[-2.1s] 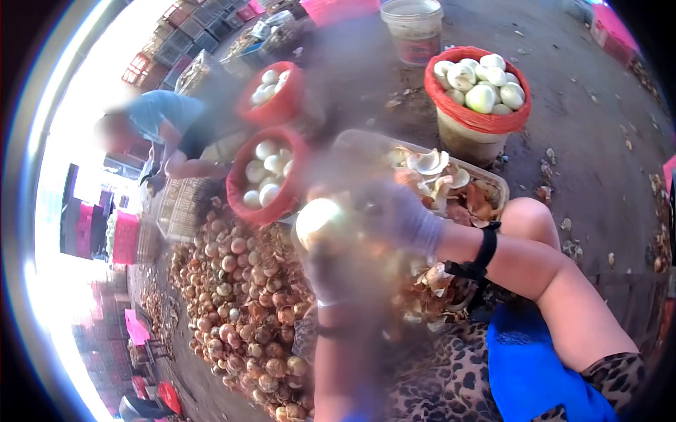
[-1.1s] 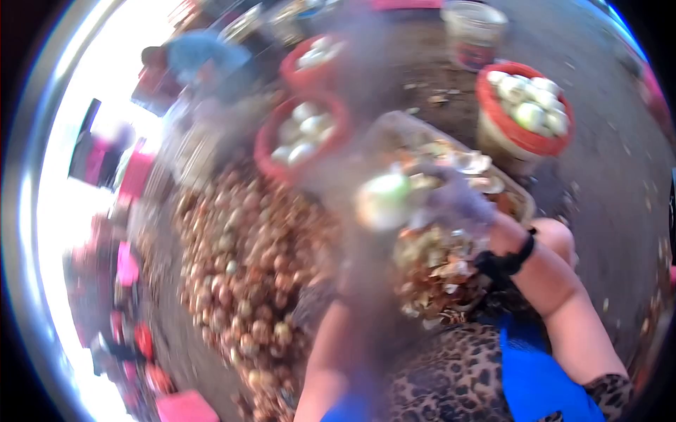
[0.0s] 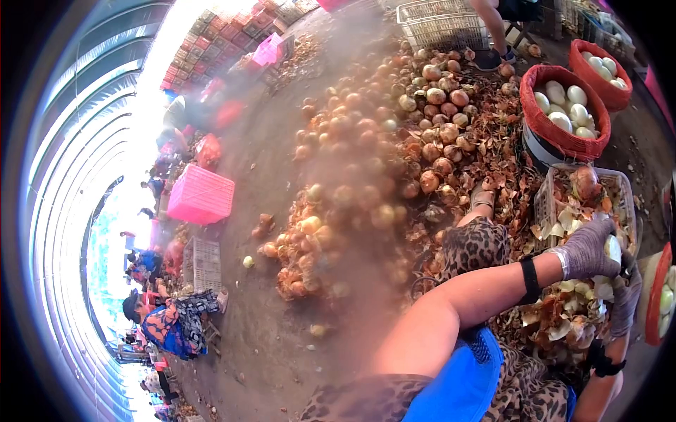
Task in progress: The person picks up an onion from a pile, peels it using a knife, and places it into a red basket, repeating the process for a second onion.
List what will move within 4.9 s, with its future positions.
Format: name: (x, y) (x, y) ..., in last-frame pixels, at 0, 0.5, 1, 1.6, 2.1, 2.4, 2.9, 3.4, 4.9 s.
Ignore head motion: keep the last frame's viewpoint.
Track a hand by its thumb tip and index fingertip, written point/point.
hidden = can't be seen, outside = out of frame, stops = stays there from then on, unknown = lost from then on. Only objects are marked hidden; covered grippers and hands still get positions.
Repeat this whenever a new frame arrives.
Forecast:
pale green-white onion: (612, 251) (610, 239) (608, 235) (609, 243) (612, 248) (613, 234) (619, 243) (632, 264) (618, 255)
small knife: hidden hidden (636, 256) (627, 270) (630, 265) (629, 268) (635, 242) (630, 262) (624, 256)
left hand: (614, 271)/(610, 241) (616, 250)/(611, 227) (612, 213)/(611, 213) (616, 234)/(614, 221) (618, 242)/(617, 222) (616, 216)/(617, 214) (620, 221)/(622, 234) (640, 270)/(635, 249) (620, 279)/(626, 221)
right hand: (620, 275)/(620, 248) (624, 271)/(623, 246) (626, 259)/(630, 244) (625, 268)/(627, 245) (630, 260)/(624, 245) (629, 263)/(620, 251) (634, 261)/(634, 240) (623, 287)/(642, 254) (621, 282)/(634, 251)

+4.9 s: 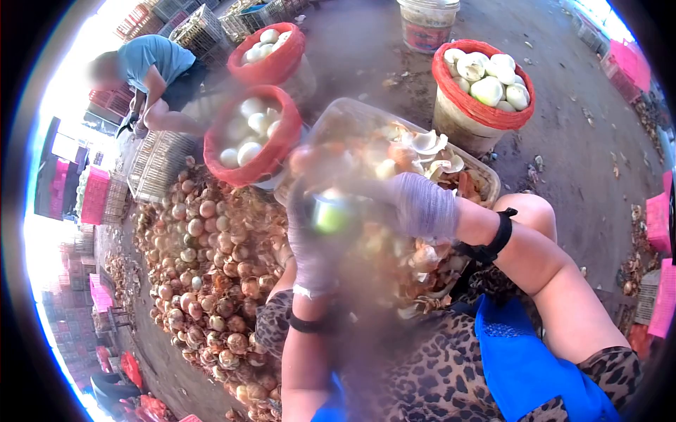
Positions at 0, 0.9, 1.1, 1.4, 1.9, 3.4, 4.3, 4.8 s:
pale green-white onion: (333, 213) (340, 211) (349, 208) (354, 203) (329, 202) (318, 192) (218, 141) (218, 141)
small knife: (340, 202) hidden hidden hidden hidden (404, 164) (385, 207) (415, 218)
left hand: (362, 220)/(309, 178) (325, 225)/(339, 168) (347, 233)/(337, 165) (334, 203)/(355, 181) (295, 199)/(344, 183) (284, 200)/(309, 182) (247, 416)/(252, 414) (232, 339)/(222, 351)
right hand: (369, 215)/(346, 180) (373, 178)/(358, 158) (376, 167)/(368, 155) (383, 170)/(373, 170) (371, 198)/(356, 168) (406, 177)/(403, 156) (387, 220)/(381, 197) (411, 234)/(406, 212)

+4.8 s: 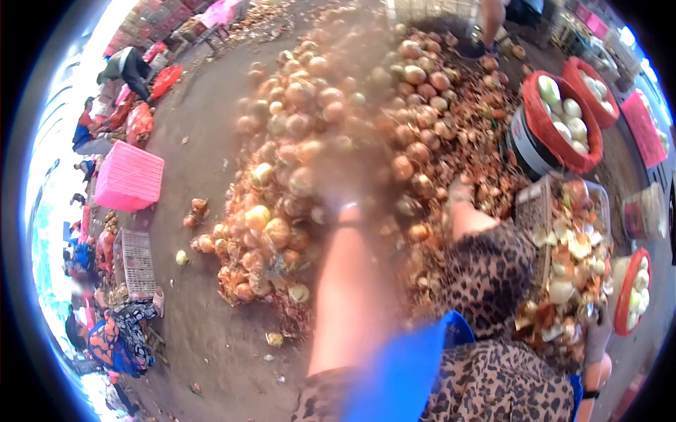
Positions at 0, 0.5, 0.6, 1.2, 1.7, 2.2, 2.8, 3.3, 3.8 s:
round onion: hidden (355, 201) (378, 200) (647, 271) (644, 258) (648, 274) (617, 271) (612, 268) (610, 281)
small knife: (599, 312) (599, 292) (599, 286) (651, 294) (623, 288) (615, 274) (607, 281) (617, 286) (625, 290)
left hand: (360, 182)/(329, 174) (352, 189)/(362, 189) (368, 182)/(384, 179) (644, 286)/(653, 256) (650, 269)/(642, 245) (653, 284)/(645, 265) (622, 245)/(624, 265) (621, 257)/(613, 255) (617, 267)/(609, 276)
right hand: (590, 317)/(596, 304) (590, 307)/(593, 288) (589, 312)/(590, 294) (647, 303)/(652, 274) (620, 296)/(621, 295) (611, 295)/(609, 296) (610, 298)/(609, 297) (577, 300)/(577, 297) (626, 294)/(628, 283)

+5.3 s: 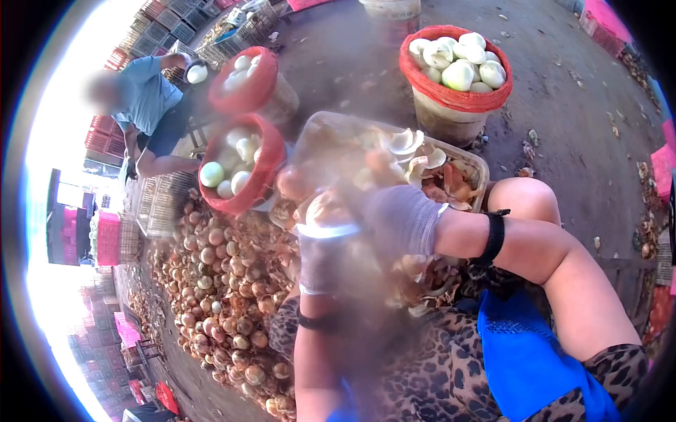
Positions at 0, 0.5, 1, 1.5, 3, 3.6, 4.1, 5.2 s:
round onion: (327, 215) (340, 227) (341, 225) (289, 215) (320, 186) (338, 190) (356, 211) (306, 214)
small knife: (336, 229) (339, 226) (343, 222) (346, 219) hidden hidden hidden hidden
left hand: (341, 233)/(333, 188) (339, 223)/(351, 202) (369, 245)/(368, 228) (300, 235)/(296, 199) (358, 200)/(345, 188) (336, 221)/(317, 183) (335, 218)/(324, 201) (326, 232)/(308, 193)
right hand: (363, 228)/(344, 191) (370, 225)/(347, 187) (375, 195)/(371, 184) (353, 236)/(343, 220) (337, 181)/(334, 174) (351, 186)/(348, 181) (364, 205)/(355, 195) (346, 217)/(323, 178)

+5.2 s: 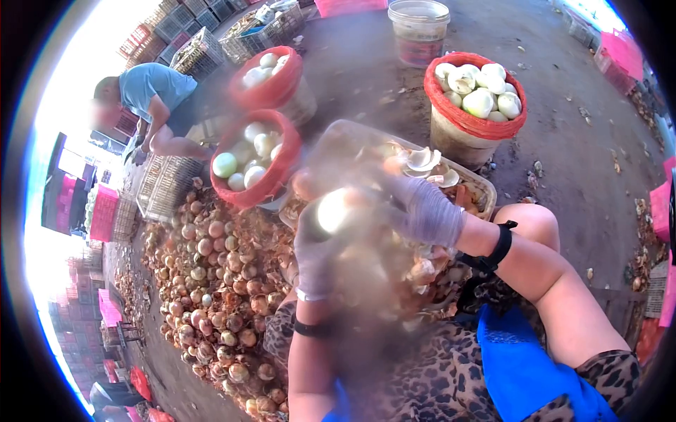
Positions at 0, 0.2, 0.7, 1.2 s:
small knife: hidden (352, 216) (394, 163) (388, 176)
left hand: (361, 229)/(340, 193) (359, 225)/(336, 197) (349, 228)/(345, 194) (226, 232)/(226, 214)
right hand: (374, 220)/(357, 180) (374, 225)/(351, 198) (393, 183)/(386, 151) (397, 193)/(386, 162)

